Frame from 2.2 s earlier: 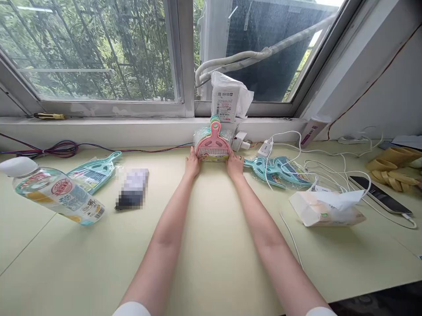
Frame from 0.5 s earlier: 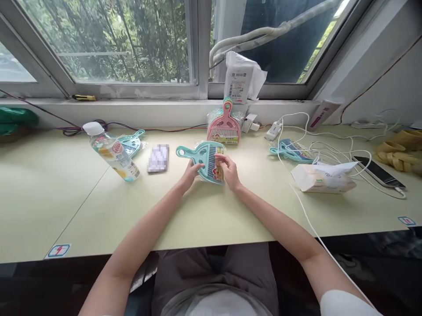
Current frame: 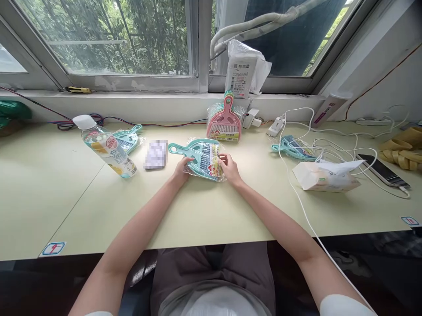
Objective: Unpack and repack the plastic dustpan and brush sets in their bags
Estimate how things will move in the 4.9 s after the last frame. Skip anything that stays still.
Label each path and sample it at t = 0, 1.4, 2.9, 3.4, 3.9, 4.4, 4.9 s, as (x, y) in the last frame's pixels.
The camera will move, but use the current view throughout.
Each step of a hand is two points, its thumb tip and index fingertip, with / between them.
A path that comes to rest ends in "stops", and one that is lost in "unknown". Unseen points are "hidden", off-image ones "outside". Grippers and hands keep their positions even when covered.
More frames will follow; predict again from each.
teal plastic dustpan: (202, 159) (223, 147) (220, 183) (202, 181) (201, 181) (204, 175) (226, 177)
small teal brush with blue bristles: (201, 157) (223, 146) (213, 181) (238, 173) (235, 177) (235, 171) (223, 179)
colorful paper label card: (215, 162) (240, 153) (264, 159) stops
clear plastic bag: (204, 160) (155, 142) (160, 144) stops
left hand: (194, 158)/(195, 158) (162, 150)/(142, 142) (205, 163)/(209, 171) (194, 161)/(194, 166) (195, 163)/(190, 164) (190, 162)/(188, 166) (208, 171)/(207, 172)
right hand: (218, 160)/(219, 156) (237, 150)/(239, 148) (212, 165)/(216, 172) (237, 156)/(238, 162) (230, 166)/(234, 165) (232, 160)/(235, 160) (217, 169)/(219, 168)

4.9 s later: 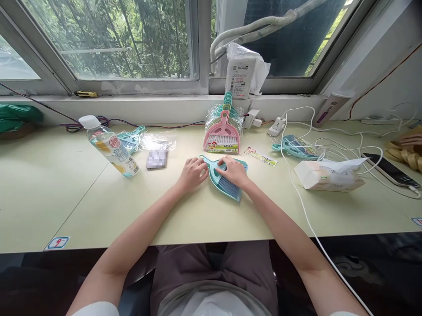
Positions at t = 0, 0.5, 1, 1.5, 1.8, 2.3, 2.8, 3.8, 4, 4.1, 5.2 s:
teal plastic dustpan: (226, 176) (225, 175) (225, 175) (223, 173) (223, 174) (194, 149) (196, 151) (206, 154) stops
small teal brush with blue bristles: (222, 177) (222, 177) (222, 177) (218, 175) (218, 175) (192, 147) (194, 148) (205, 151) (206, 152) stops
colorful paper label card: (261, 156) (261, 156) (261, 156) (261, 156) (261, 156) (258, 157) (262, 158) (204, 179) (204, 179) (204, 180) (220, 164)
left hand: (207, 169)/(207, 171) (199, 168)/(207, 167) (199, 170)/(207, 169) (205, 164)/(200, 148) (217, 172)/(214, 158) (189, 155)/(188, 150) (189, 155)/(188, 150) (201, 163)/(202, 153) (200, 165)/(202, 155) (200, 164)/(202, 156) (206, 167)/(205, 154)
right hand: (216, 168)/(218, 167) (214, 170)/(216, 169) (214, 171)/(217, 169) (216, 164)/(219, 163) (225, 156)/(225, 155) (251, 157)/(249, 154) (255, 156)/(257, 148) (206, 178)/(199, 163) (206, 178)/(197, 170) (206, 177)/(198, 174) (216, 161)/(219, 162)

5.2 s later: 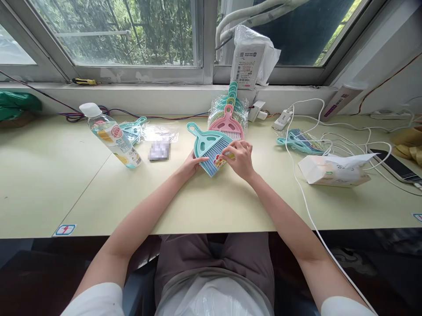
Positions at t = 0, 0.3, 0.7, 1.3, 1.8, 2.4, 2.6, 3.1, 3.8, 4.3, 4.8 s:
teal plastic dustpan: (211, 149) (213, 151) (219, 154) (216, 152) (210, 146) (211, 148) (213, 146) (210, 148) (220, 144) stops
small teal brush with blue bristles: (210, 147) (212, 149) (216, 152) (214, 150) (208, 144) (209, 145) (211, 144) (208, 146) (218, 142) stops
colorful paper label card: (225, 156) (231, 153) (223, 167) (223, 163) (219, 151) (220, 149) (222, 147) (220, 149) (229, 145) stops
clear plastic bag: (162, 133) (162, 133) (162, 133) (162, 133) (162, 133) (162, 133) (162, 133) (159, 135) (183, 161) (181, 157) (181, 157)
left hand: (210, 159)/(209, 146) (211, 160)/(209, 146) (217, 168)/(217, 150) (213, 167)/(212, 148) (209, 160)/(206, 148) (204, 151)/(208, 147) (188, 143)/(187, 134) (178, 149)/(183, 145) (183, 155)/(181, 156) (199, 162)/(202, 156) (183, 159)/(189, 160)
right hand: (221, 153)/(223, 154) (226, 149)/(228, 151) (215, 159)/(219, 160) (230, 148)/(230, 148) (233, 147)/(243, 138) (219, 154)/(220, 152) (221, 153)/(223, 150) (219, 154)/(221, 150) (227, 150)/(229, 147) stops

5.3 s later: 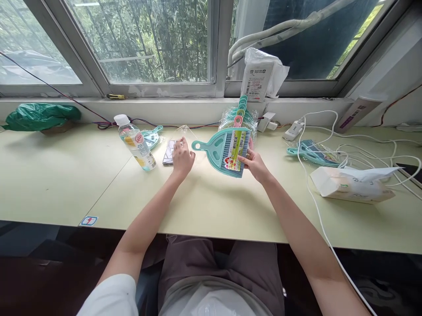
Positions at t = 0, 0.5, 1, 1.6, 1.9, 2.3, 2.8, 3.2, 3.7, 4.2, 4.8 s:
teal plastic dustpan: (226, 150) (228, 147) (217, 161) (222, 158) (217, 162) (220, 160) (220, 161) (218, 162) (220, 158) stops
small teal brush with blue bristles: (224, 148) (226, 146) (215, 160) (220, 156) (215, 160) (218, 158) (219, 159) (216, 161) (218, 155) stops
colorful paper label card: (235, 151) (238, 149) (225, 160) (231, 157) (225, 160) (228, 159) (228, 160) (224, 162) (227, 157) stops
clear plastic bag: (183, 140) (184, 135) (180, 163) (181, 162) (177, 162) (179, 162) (183, 159) (187, 156) (190, 149) (186, 132) (192, 144)
left hand: (190, 152)/(186, 138) (187, 148)/(190, 133) (192, 155)/(196, 146) (193, 156)/(194, 147) (196, 156)/(198, 150) (198, 160)/(199, 151) (201, 164)/(201, 156) (198, 156)/(204, 150) (204, 153)/(208, 146) (194, 144)/(197, 138) (204, 148)/(204, 142)
right hand: (237, 156)/(236, 150) (240, 155)/(239, 146) (227, 165)/(227, 159) (230, 162)/(232, 158) (226, 165)/(226, 161) (229, 164)/(229, 160) (230, 165)/(230, 160) (227, 166)/(226, 161) (227, 161)/(228, 157) stops

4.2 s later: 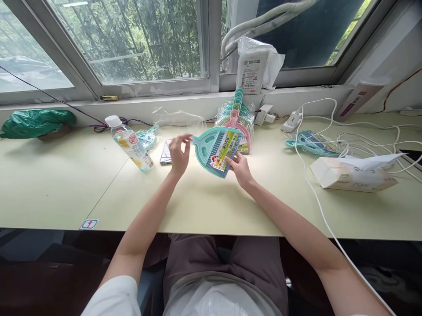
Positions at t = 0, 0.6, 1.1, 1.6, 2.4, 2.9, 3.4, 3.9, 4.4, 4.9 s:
teal plastic dustpan: (215, 150) (216, 152) (221, 146) (217, 153) (220, 150) (222, 146) (218, 146) (219, 144) stops
small teal brush with blue bristles: (214, 147) (214, 149) (220, 144) (215, 150) (218, 147) (220, 144) (215, 142) (217, 141) stops
clear plastic bag: (179, 130) (186, 142) (194, 136) (197, 145) (203, 146) (208, 135) (210, 130) (213, 133) stops
left hand: (189, 141)/(191, 136) (199, 146)/(199, 139) (172, 136)/(163, 130) (191, 144)/(186, 136) (220, 163)/(219, 145) (205, 154)/(201, 136) (205, 146)/(207, 140) (217, 156)/(218, 150) (221, 161)/(208, 142) (222, 160)/(208, 141)

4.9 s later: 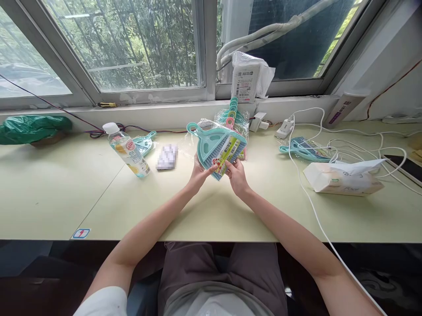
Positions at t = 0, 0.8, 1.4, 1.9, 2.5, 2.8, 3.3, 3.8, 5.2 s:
colorful paper label card: (226, 155) (223, 156) (227, 157) (225, 158) (228, 158) (229, 158) (231, 157) (229, 156) (218, 158)
clear plastic bag: (209, 140) (207, 139) (207, 140) (206, 137) (208, 139) (209, 139) (214, 137) (214, 137) (218, 154)
left hand: (219, 166)/(205, 147) (215, 164)/(206, 149) (217, 166)/(205, 148) (217, 165)/(205, 148) (210, 161)/(207, 149) (217, 165)/(207, 147) (221, 173)/(209, 148) (219, 168)/(209, 149) (200, 158)/(207, 155)
right hand: (226, 160)/(227, 155) (220, 164)/(224, 152) (221, 164)/(225, 158) (215, 169)/(222, 157) (217, 166)/(223, 159) (217, 165)/(223, 159) (218, 165)/(224, 159) (217, 166)/(225, 156) (237, 154)/(236, 155)

